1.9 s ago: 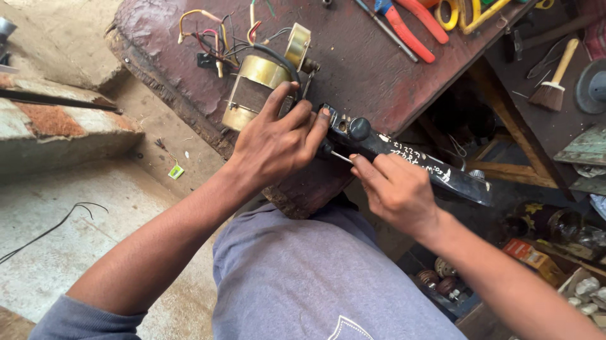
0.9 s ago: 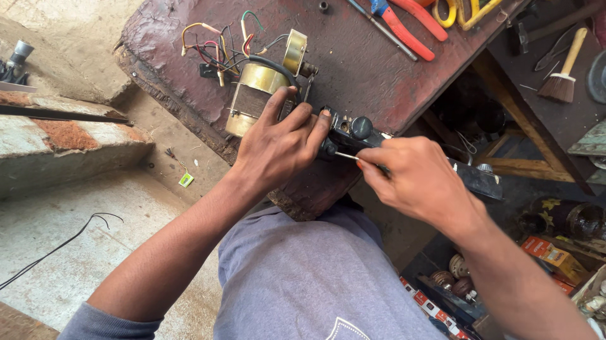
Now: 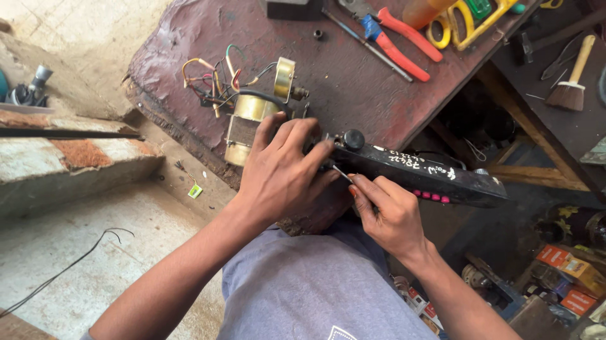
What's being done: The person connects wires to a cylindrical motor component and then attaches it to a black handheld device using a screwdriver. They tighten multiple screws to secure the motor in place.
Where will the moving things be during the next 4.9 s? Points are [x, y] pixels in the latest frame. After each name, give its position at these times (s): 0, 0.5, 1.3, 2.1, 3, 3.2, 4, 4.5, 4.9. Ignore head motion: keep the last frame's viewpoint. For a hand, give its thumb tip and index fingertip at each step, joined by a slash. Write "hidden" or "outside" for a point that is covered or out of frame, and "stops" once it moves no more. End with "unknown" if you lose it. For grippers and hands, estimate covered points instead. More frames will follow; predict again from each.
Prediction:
green-handled small screwdriver: [348, 178] [371, 178] [379, 141] [392, 170] [334, 172] [327, 174] [331, 174] hidden hidden
brass cylindrical motor with wires: [254, 127] [253, 126] [271, 117] [256, 118] [250, 125] [249, 125] [245, 126] [251, 121] [257, 117]
black fan arm with pink buttons and white writing: [415, 174] [415, 174] [432, 171] [417, 179] [330, 150] stops
left hand: [331, 175]/[328, 145] [338, 129]/[341, 124] [311, 159]/[305, 120] [302, 178]/[320, 143] [307, 162]/[305, 152] [306, 162]/[306, 153] [305, 164]/[309, 152] [306, 162]/[314, 151] [308, 163]/[320, 146]
right hand: [352, 189]/[353, 173] [370, 186]/[373, 171] [362, 180]/[382, 143] [367, 184]/[386, 164] [333, 177]/[339, 169] [326, 179]/[332, 171] [335, 179]/[357, 173] [352, 182]/[351, 172] [363, 174]/[368, 168]

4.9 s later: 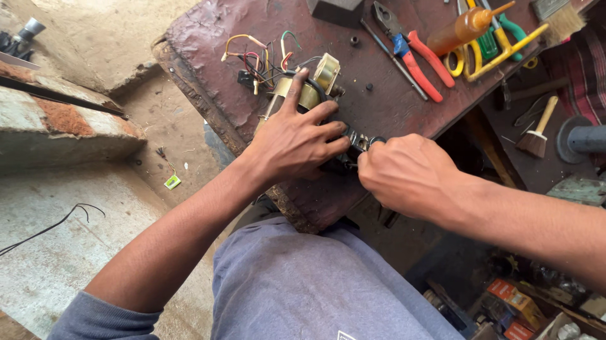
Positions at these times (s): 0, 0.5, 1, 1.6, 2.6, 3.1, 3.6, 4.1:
green-handled small screwdriver: hidden hidden [349, 162] [358, 159] [355, 160] [395, 107] [404, 108] [393, 86]
brass cylindrical motor with wires: [290, 102] [290, 101] [285, 102] [286, 103] [286, 99] [295, 94] [318, 76] [312, 103]
left hand: [327, 156]/[342, 142] [318, 158]/[338, 141] [328, 145]/[336, 139] [333, 145]/[337, 139] [335, 141]/[335, 137] [322, 161]/[336, 136] [349, 108]/[357, 85] [341, 94]/[350, 74]
right hand: [381, 173]/[387, 169] [373, 174]/[376, 164] [369, 174]/[383, 167] [369, 162]/[377, 153] [375, 168]/[385, 165] [398, 114]/[397, 115] [391, 112]/[386, 103] [378, 94]/[382, 72]

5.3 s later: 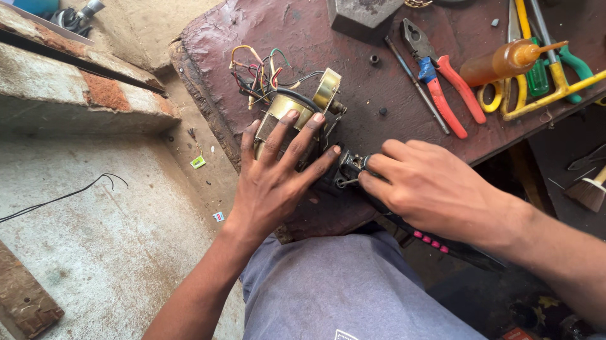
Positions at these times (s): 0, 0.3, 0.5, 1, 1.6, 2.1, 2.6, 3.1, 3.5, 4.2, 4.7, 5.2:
green-handled small screwdriver: [358, 180] hidden hidden hidden [398, 120] [354, 192] [350, 211] [344, 217] [404, 181] [379, 144] [372, 134] [370, 132]
brass cylindrical motor with wires: [289, 123] [284, 126] [282, 125] [280, 127] [287, 128] [287, 129] [283, 131] [286, 128] [291, 128] [303, 120] [301, 120] [297, 119]
black fan arm with pink buttons and white writing: [426, 231] [426, 231] [426, 231] [426, 231] [426, 231] [426, 231] [426, 231] [426, 231] [405, 206] stops
left hand: [317, 188]/[337, 152] [316, 170]/[332, 154] [314, 170]/[328, 155] [312, 170]/[326, 153] [311, 171]/[333, 155] [312, 173]/[331, 154] [311, 172]/[329, 155] [312, 172]/[331, 155] [304, 182]/[328, 137] [342, 119]/[350, 106] [345, 119]/[350, 105] [343, 118]/[345, 103]
right hand: [387, 197]/[372, 180] [387, 202]/[386, 189] [384, 198]/[383, 186] [372, 175]/[375, 168] [377, 126]/[381, 114] [345, 195]/[343, 181] [341, 203]/[338, 186] [345, 204]/[342, 190] [372, 207]/[388, 158] [382, 150]/[373, 133] [378, 139]/[365, 129] [375, 133]/[359, 127]

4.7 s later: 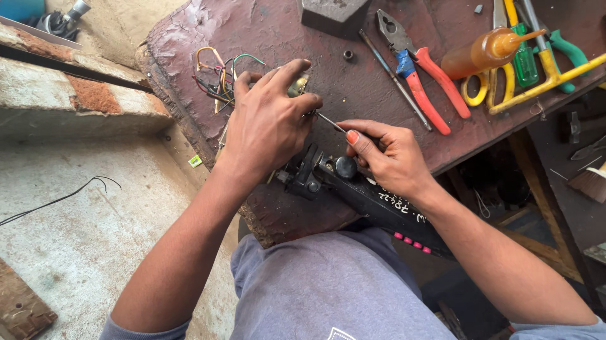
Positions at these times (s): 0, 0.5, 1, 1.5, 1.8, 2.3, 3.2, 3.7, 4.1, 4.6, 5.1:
green-handled small screwdriver: [345, 132] [342, 130] [344, 130] [342, 127] [344, 122] [345, 121] [343, 122] [354, 131] [351, 130] [354, 131] [387, 115]
brass cylindrical motor with wires: [265, 125] [261, 124] [261, 125] [263, 124] [264, 127] [265, 126] [260, 129] [264, 125] [263, 126] [259, 130] [250, 134]
left hand: [312, 119]/[317, 104] [309, 118]/[311, 102] [304, 115]/[307, 105] [305, 122]/[315, 101] [305, 122]/[315, 104] [310, 119]/[319, 107] [310, 113]/[317, 106] [315, 116]/[320, 106] [317, 120]/[322, 108] [311, 114]/[321, 113] [340, 117]/[347, 110]
right hand: [351, 138]/[338, 127] [346, 131]/[332, 125] [339, 138]/[333, 127] [350, 129]/[345, 128] [353, 129]/[351, 121] [352, 127]/[349, 120] [354, 124]/[348, 122] [350, 120]/[344, 132] [346, 124]/[342, 131] [345, 133]/[345, 128] [354, 129]/[359, 112]

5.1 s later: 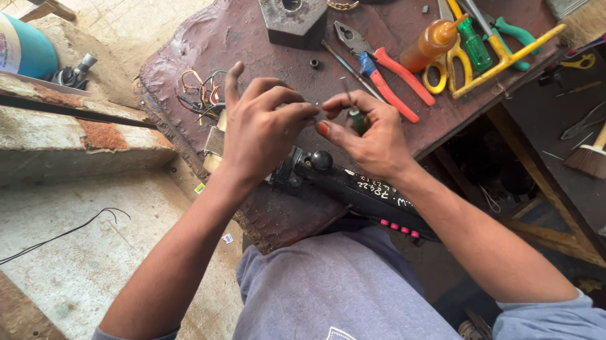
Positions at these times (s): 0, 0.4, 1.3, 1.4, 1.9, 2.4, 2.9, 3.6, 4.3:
green-handled small screwdriver: [354, 111] [346, 104] [354, 117] [373, 120] [452, 217] [450, 244] [448, 252] [450, 248] [366, 117]
brass cylindrical motor with wires: [227, 140] [229, 140] [241, 132] [240, 131] [257, 141] [261, 142] [263, 142] [261, 142] [252, 139]
black fan arm with pink buttons and white writing: [375, 195] [375, 195] [375, 195] [375, 195] [381, 204] [381, 208] [381, 212] [380, 210] [373, 207]
small metal bushing: hidden [318, 107] [350, 119] [353, 120] [353, 120] [353, 120] [353, 120] [353, 120] hidden
left hand: [310, 117]/[315, 111] [322, 112]/[330, 74] [286, 119]/[292, 118] [283, 128]/[293, 118] [291, 141]/[300, 116] [296, 134]/[297, 114] [298, 129]/[302, 106] [296, 125]/[294, 106] [293, 126]/[293, 104]
right hand: [325, 128]/[329, 112] [323, 112]/[319, 103] [351, 126]/[351, 110] [359, 129]/[362, 111] [434, 263]/[447, 208] [447, 261]/[454, 231] [447, 265]/[456, 241] [447, 261]/[460, 239] [353, 124]/[354, 105]

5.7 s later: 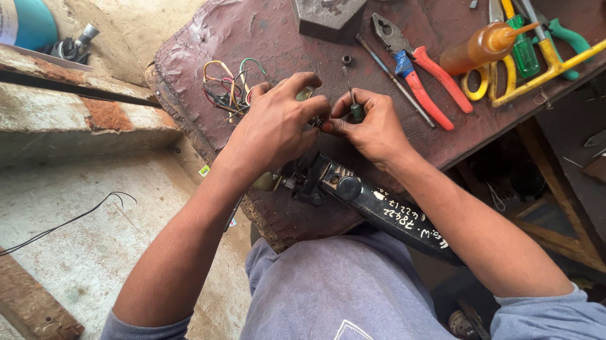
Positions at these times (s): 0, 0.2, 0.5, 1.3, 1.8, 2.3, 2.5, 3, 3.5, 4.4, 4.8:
green-handled small screwdriver: [355, 107] [362, 107] [371, 140] [358, 137] [361, 138] [358, 135] [362, 144] [357, 144] [404, 155] [460, 253] [461, 247]
right hand: [323, 127]/[334, 118] [332, 125]/[341, 113] [361, 147]/[357, 126] [355, 146]/[348, 127] [356, 146]/[347, 127] [357, 137]/[348, 125] [354, 145]/[353, 133] [349, 146]/[349, 133] [375, 188]/[399, 164] [456, 278]/[465, 242] [452, 276]/[460, 240]

